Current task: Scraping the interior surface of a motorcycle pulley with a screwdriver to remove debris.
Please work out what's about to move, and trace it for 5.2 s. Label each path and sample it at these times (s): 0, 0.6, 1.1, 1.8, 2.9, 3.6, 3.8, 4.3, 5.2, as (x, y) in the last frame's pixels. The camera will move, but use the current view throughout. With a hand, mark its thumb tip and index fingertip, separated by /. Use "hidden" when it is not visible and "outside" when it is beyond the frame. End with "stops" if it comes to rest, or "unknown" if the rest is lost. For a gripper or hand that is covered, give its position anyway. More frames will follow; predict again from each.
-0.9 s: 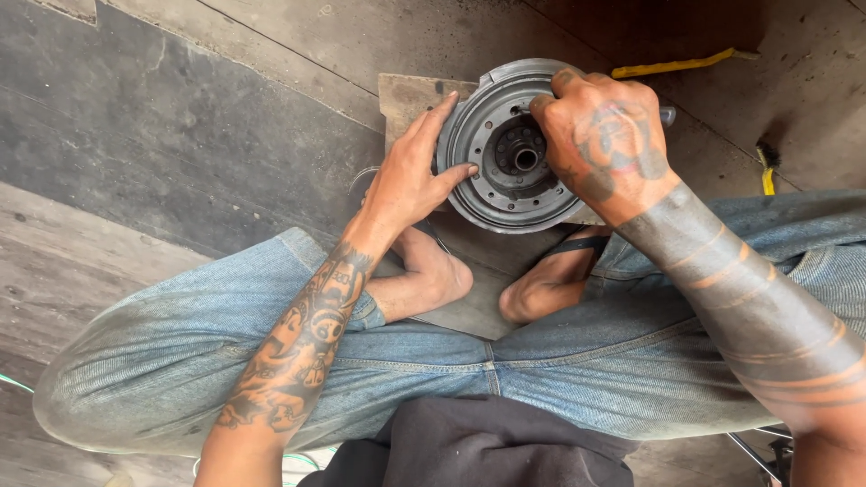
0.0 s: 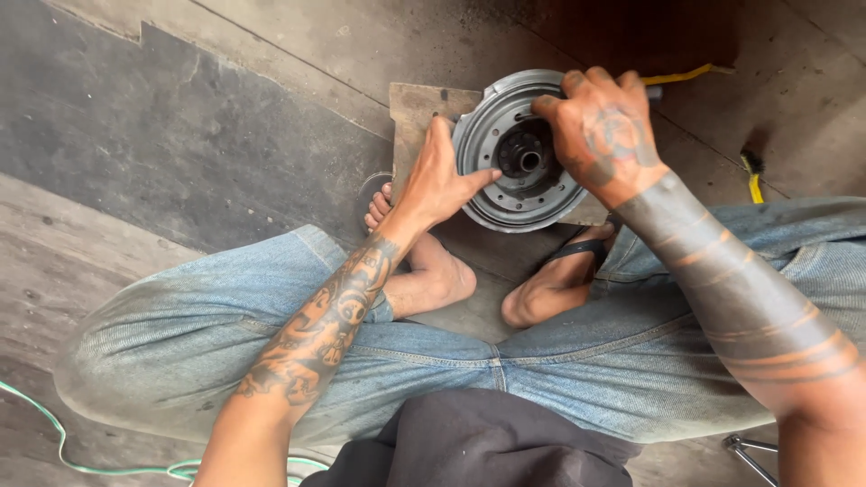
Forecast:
round gray metal motorcycle pulley: (525, 152) (569, 168) (593, 169) (575, 165) (584, 165) stops
small screwdriver: (530, 114) (584, 143) (603, 154) (608, 164) (597, 157) (597, 161) (606, 169) (607, 163) (603, 154)
left hand: (500, 173)/(456, 142) (533, 191)/(527, 148) (551, 200)/(560, 165) (538, 191)/(545, 155) (544, 196)/(555, 167) stops
right hand: (563, 115)/(546, 120) (608, 163)/(600, 160) (626, 189)/(611, 156) (623, 191)/(612, 190) (619, 186)/(592, 168) (613, 191)/(595, 165) (620, 191)/(606, 172) (629, 190)/(610, 176) (618, 179)/(604, 161)

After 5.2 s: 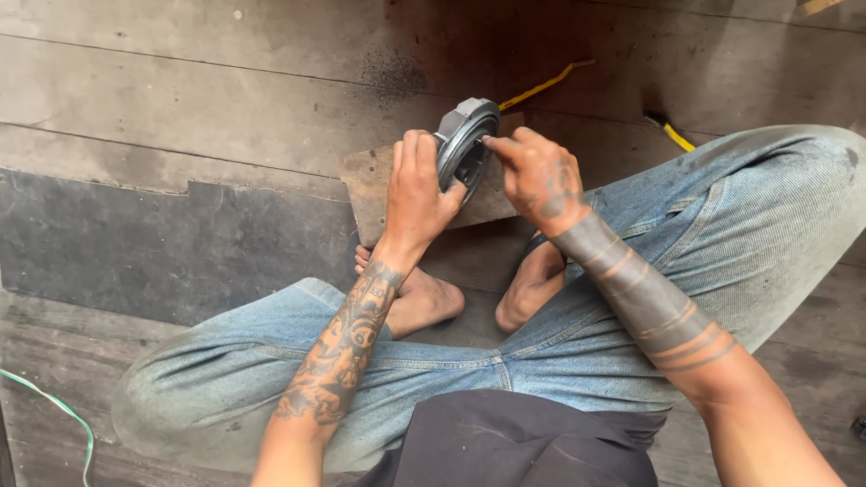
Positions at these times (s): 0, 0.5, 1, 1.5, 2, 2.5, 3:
round gray metal motorcycle pulley: (467, 146) (466, 148) (455, 156) (453, 157) (452, 157) (457, 153) (461, 160)
left hand: (452, 187)/(439, 156) (450, 187)/(438, 158) (438, 182)/(423, 149) (436, 183)/(420, 145) (431, 182)/(415, 145) (440, 185)/(427, 154) (446, 187)/(429, 154)

